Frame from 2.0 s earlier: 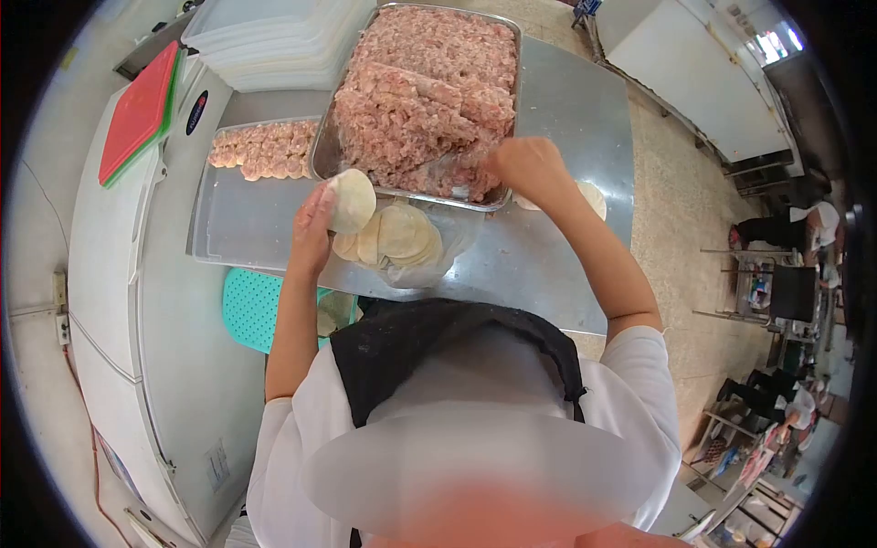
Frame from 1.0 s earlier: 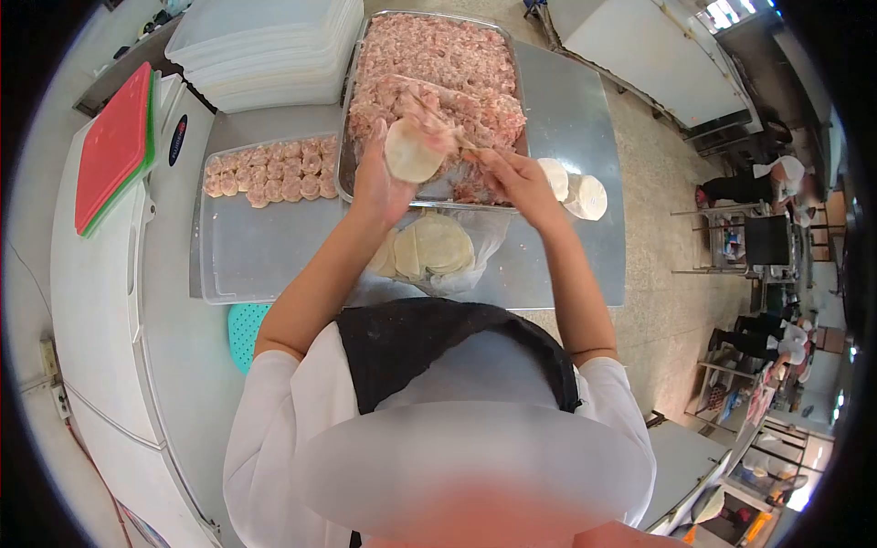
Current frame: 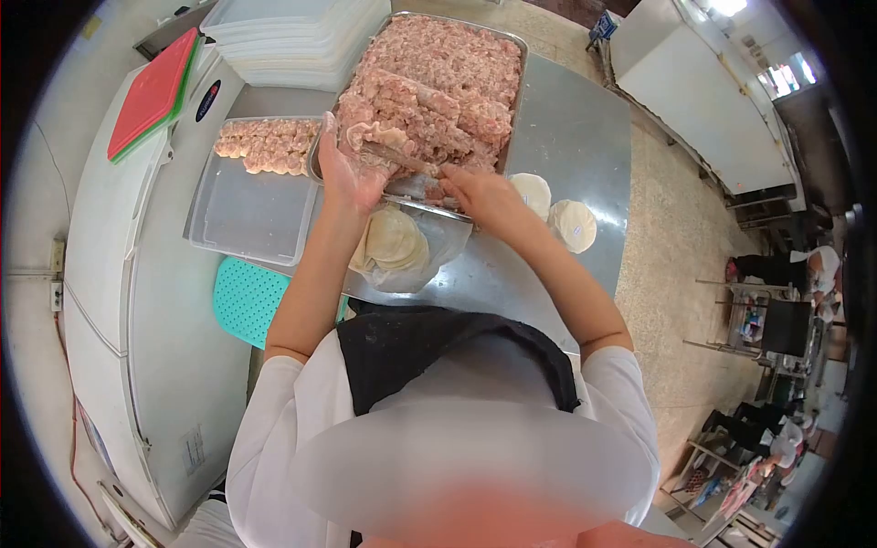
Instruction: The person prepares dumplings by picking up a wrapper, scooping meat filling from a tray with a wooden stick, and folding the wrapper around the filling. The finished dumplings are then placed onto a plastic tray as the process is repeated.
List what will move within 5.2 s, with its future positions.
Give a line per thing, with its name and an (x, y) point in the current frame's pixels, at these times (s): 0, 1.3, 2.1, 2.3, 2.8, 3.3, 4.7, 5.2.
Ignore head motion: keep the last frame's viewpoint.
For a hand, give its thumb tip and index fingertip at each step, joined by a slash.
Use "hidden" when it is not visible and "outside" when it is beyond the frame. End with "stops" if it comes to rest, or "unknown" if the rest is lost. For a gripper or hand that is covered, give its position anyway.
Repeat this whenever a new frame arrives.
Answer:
wooden stick: (404, 160) (444, 145) (372, 151) (303, 168) (230, 178) (378, 232) hidden (455, 200)
round dumpling wrapper: (367, 148) (362, 149) (302, 146) (284, 152) (243, 151) (230, 166) (243, 165) (243, 165)
round dumpling wrapper: hidden hidden hidden hidden hidden (313, 237) (356, 239) (310, 182)
left hand: (331, 120)/(372, 115) (369, 169)/(361, 139) (305, 164)/(311, 128) (281, 178)/(286, 156) (233, 180)/(242, 143) (229, 181)/(222, 150) (363, 236)/(368, 229) (294, 167)/(302, 156)
right hand: (458, 182)/(455, 166) (479, 167)/(478, 155) (400, 189)/(410, 174) (325, 205)/(340, 186) (251, 209)/(267, 190) (375, 275)/(382, 265) (489, 209)/(491, 213) (482, 209)/(484, 208)

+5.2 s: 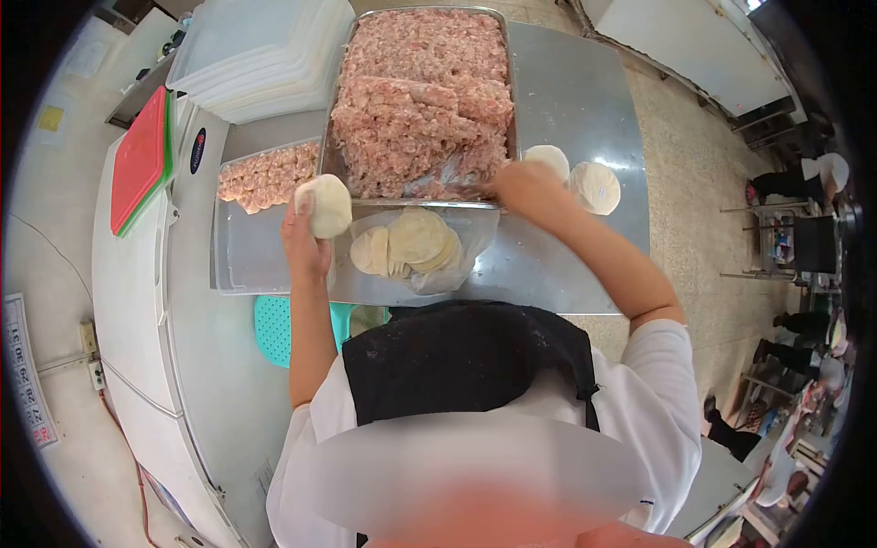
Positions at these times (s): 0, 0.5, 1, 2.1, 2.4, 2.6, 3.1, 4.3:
wooden stick: (476, 189) (365, 136) (393, 158) (460, 137) (481, 135) (427, 167) (347, 188) (410, 203)
round dumpling wrapper: (325, 205) (344, 155) (351, 142) (383, 136) (378, 145) (385, 160) (316, 176) (239, 210)
left hand: (306, 197)/(310, 183) (301, 130)/(325, 112) (287, 118)/(338, 110) (419, 142)/(406, 124) (408, 155)/(390, 110) (419, 176)/(417, 141) (329, 199)/(323, 168) (241, 219)/(230, 189)
right hand: (504, 193)/(506, 191) (392, 160)/(398, 168) (433, 180)/(439, 161) (500, 151)/(492, 131) (521, 155)/(517, 147) (486, 181)/(473, 167) (401, 206)/(408, 189) (431, 233)/(448, 232)

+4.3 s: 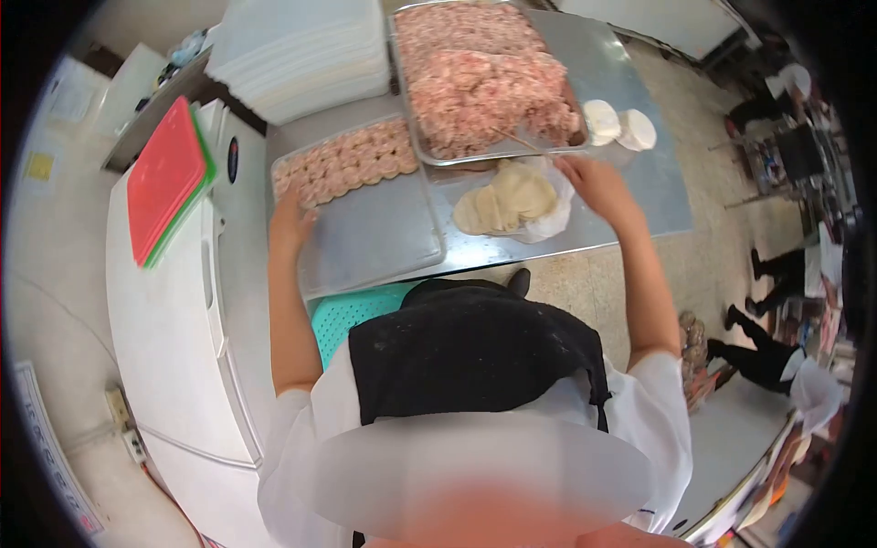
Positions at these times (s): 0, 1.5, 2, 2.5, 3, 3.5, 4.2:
wooden stick: (529, 145) (522, 53) hidden hidden hidden (534, 124) hidden
round dumpling wrapper: (471, 214) (468, 177) (423, 171) (386, 193) (451, 200) (483, 211) (411, 198)
left hand: (317, 207)/(300, 176) (479, 157)/(476, 149) (412, 155)/(416, 146) (373, 181)/(372, 171) (450, 185)/(446, 176) (489, 202)/(482, 190) (404, 182)/(404, 174)
right hand: (560, 164)/(564, 167) (559, 75)/(557, 75) (526, 127)/(527, 127) (514, 113)/(515, 113) (506, 122)/(510, 123) (557, 118)/(559, 120) (493, 146)/(499, 144)

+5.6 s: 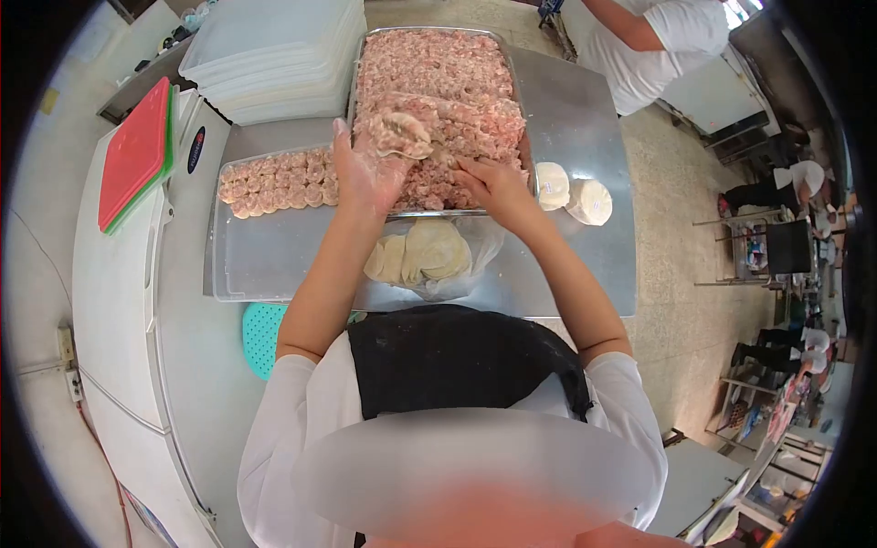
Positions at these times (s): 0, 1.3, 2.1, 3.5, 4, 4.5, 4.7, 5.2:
wooden stick: (441, 156) (346, 438) (553, 441) (442, 214) (489, 161) (512, 137) (489, 144) (502, 129)
round dumpling wrapper: (399, 137) (318, 416) (508, 485) (399, 203) (434, 151) (455, 133) (453, 134) (444, 138)
left hand: (346, 118)/(390, 105) (277, 408)/(300, 399) (521, 488)/(521, 479) (416, 239)/(423, 199) (452, 172)/(451, 145) (476, 150)/(462, 111) (471, 149)/(465, 126) (464, 150)/(450, 111)
right hand: (460, 178)/(458, 161) (400, 458)/(400, 437) (571, 463)/(553, 457) (483, 266)/(484, 247) (531, 196)/(527, 177) (554, 157)/(545, 146) (534, 168)/(521, 156) (551, 157)/(541, 143)

